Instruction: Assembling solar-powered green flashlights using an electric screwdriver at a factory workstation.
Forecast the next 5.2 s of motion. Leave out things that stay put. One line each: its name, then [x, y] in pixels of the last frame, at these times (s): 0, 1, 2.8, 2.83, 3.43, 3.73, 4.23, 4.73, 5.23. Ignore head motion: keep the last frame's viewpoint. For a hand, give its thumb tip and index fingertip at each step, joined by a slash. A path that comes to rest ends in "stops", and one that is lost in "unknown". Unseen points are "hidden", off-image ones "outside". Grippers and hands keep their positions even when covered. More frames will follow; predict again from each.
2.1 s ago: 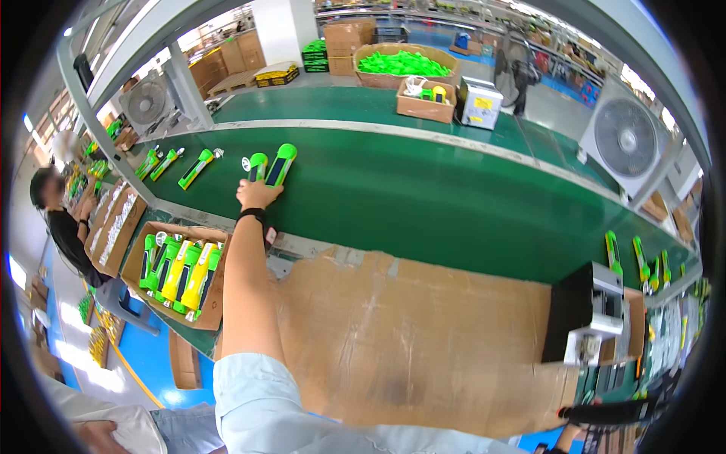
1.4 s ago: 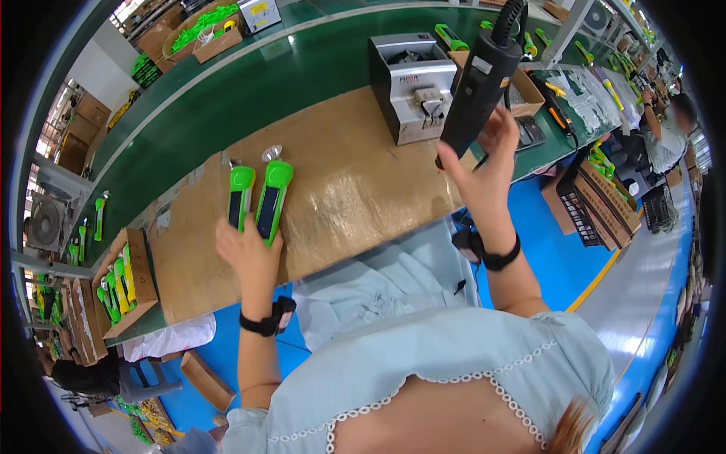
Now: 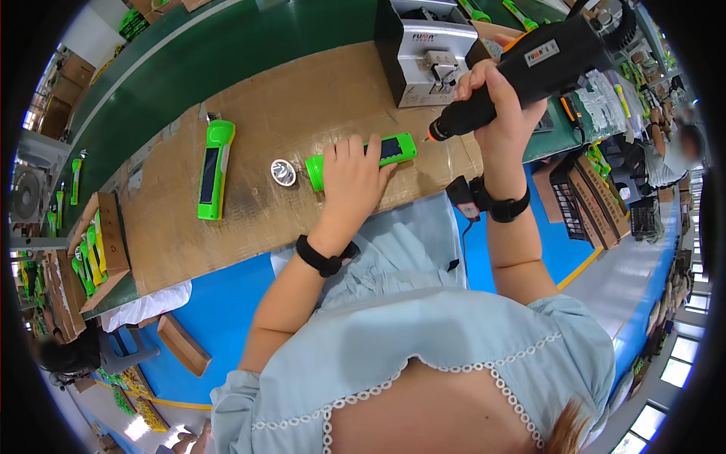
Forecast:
black electric screwdriver: [528, 77] [489, 98] [479, 67] [476, 65] [469, 70] [535, 33] [487, 17] [479, 80] [431, 74]
left hand: [390, 167]/[375, 139] [394, 166]/[376, 138] [410, 160]/[404, 134] [410, 160]/[403, 135] [416, 159]/[402, 134] [405, 152]/[400, 124] [343, 183]/[332, 153] [361, 169]/[349, 143] [365, 168]/[352, 141]
right hand: [483, 69]/[491, 35] [446, 101]/[462, 73] [438, 65]/[457, 55] [433, 66]/[453, 56] [431, 74]/[438, 54] [506, 15]/[506, 15] [466, 3]/outside [421, 83]/[434, 43] [368, 106]/[386, 76]

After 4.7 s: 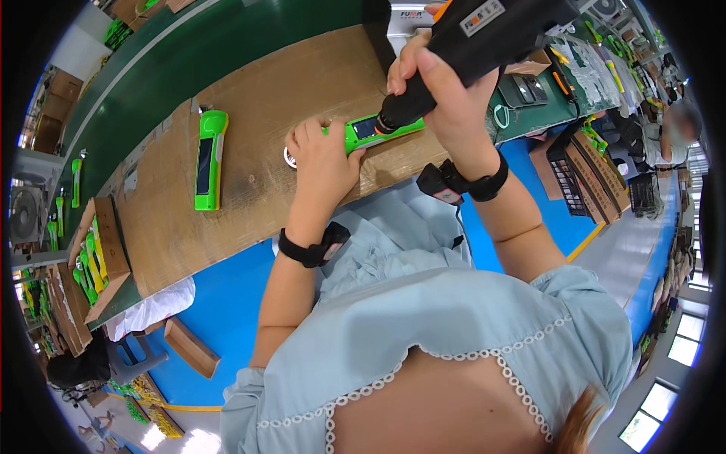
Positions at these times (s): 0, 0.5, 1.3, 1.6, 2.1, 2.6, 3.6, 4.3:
green solar flashlight: [368, 132] [365, 134] [386, 135] [388, 135] [387, 136] [381, 140] [375, 137] [390, 138]
black electric screwdriver: [471, 45] [422, 44] [500, 45] outside outside [478, 35] [403, 32] [548, 69]
left hand: [358, 149]/[344, 123] [363, 148]/[347, 122] [366, 158]/[355, 128] [364, 161]/[354, 126] [365, 166]/[356, 128] [364, 164]/[355, 127] [363, 160]/[355, 122] [356, 170]/[352, 134]
right hand: [413, 51]/[424, 14] [362, 79]/[378, 49] [439, 58]/[447, 7] outside outside [429, 40]/[426, 37] [360, 61]/[366, 29] [507, 65]/[521, 36]

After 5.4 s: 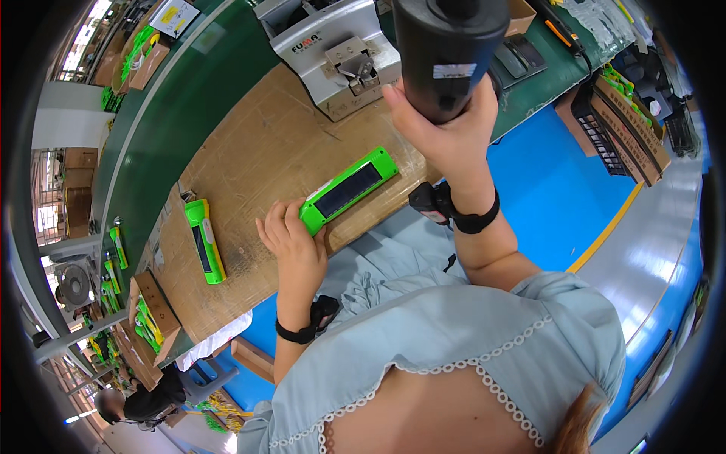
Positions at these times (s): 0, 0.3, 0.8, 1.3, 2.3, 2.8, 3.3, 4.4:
green solar flashlight: [339, 196] [266, 185] [239, 49] [226, 55] stops
black electric screwdriver: [445, 57] [449, 81] [348, 96] [382, 90] stops
dark flip smartphone: [516, 60] [516, 60] [516, 60] [516, 60] outside outside outside hidden
left hand: [318, 229]/[300, 201] [280, 223]/[251, 209] [262, 63]/[235, 68] [310, 181]/[300, 172] [317, 209]/[312, 202] stops
right hand: [382, 107]/[420, 41] [395, 119]/[417, 55] [378, 191]/[375, 82] [547, 81]/[538, 83] outside outside outside [562, 20]/[573, 9]

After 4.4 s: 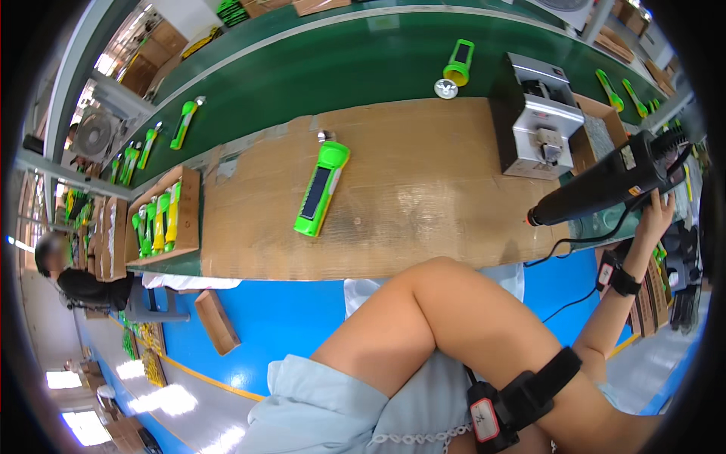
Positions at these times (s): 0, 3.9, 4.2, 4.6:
right hand: [650, 186]/[659, 180] [608, 175]/[615, 175] [616, 181]/[621, 185] [612, 187]/[616, 192]

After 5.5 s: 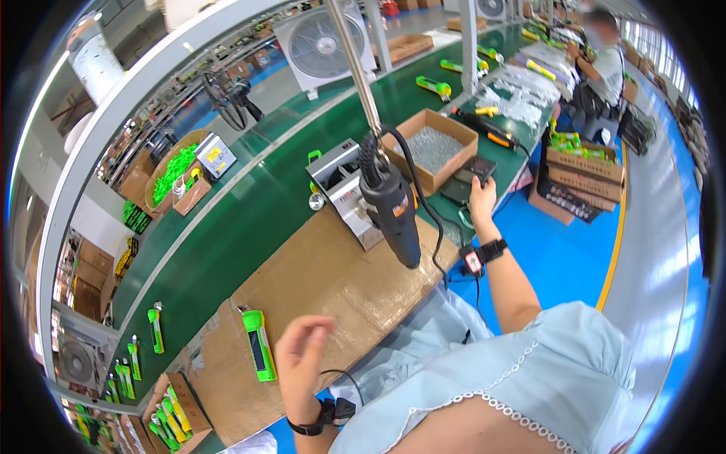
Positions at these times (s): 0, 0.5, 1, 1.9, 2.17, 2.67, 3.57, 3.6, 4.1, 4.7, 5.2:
left hand: [325, 334]/[328, 327] [276, 372]/[257, 363] [270, 368]/[249, 362] [273, 366]/[251, 363] [273, 366]/[252, 363] [272, 366]/[252, 363] [275, 366]/[254, 361] [275, 366]/[254, 361] [280, 363]/[258, 359] stops
right hand: [474, 177]/[486, 177] [472, 178]/[486, 176] [483, 178]/[488, 171] [481, 179]/[490, 168] [481, 179]/[485, 173] [475, 191]/[483, 185] [463, 181]/[459, 174] [462, 182]/[459, 174] [466, 175]/[465, 167] [456, 168]/[485, 157] [465, 168]/[495, 155]

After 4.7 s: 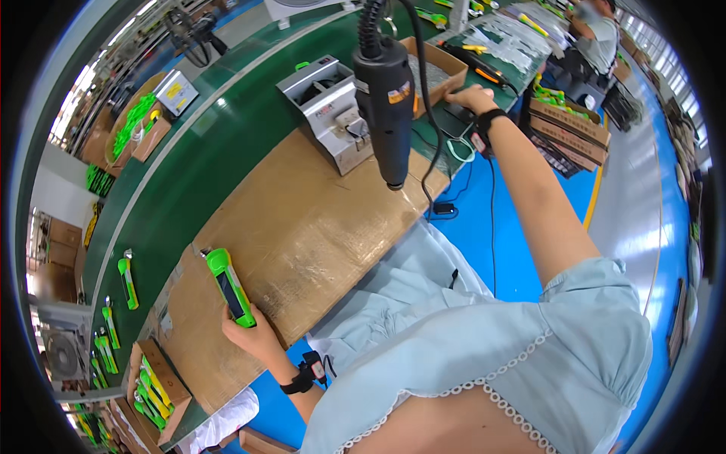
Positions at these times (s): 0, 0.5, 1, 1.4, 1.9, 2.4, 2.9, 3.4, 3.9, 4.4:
dark flip smartphone: [456, 116] [466, 116] [471, 116] [478, 111] [481, 117] stops
right hand: [444, 99]/[474, 94] [453, 100]/[485, 92] [454, 109]/[487, 92] [470, 119]/[492, 115] [487, 119]/[482, 116] [486, 121]/[484, 115] [485, 118]/[486, 114] [478, 116]/[494, 108] [484, 116]/[490, 108] [484, 126]/[489, 110]

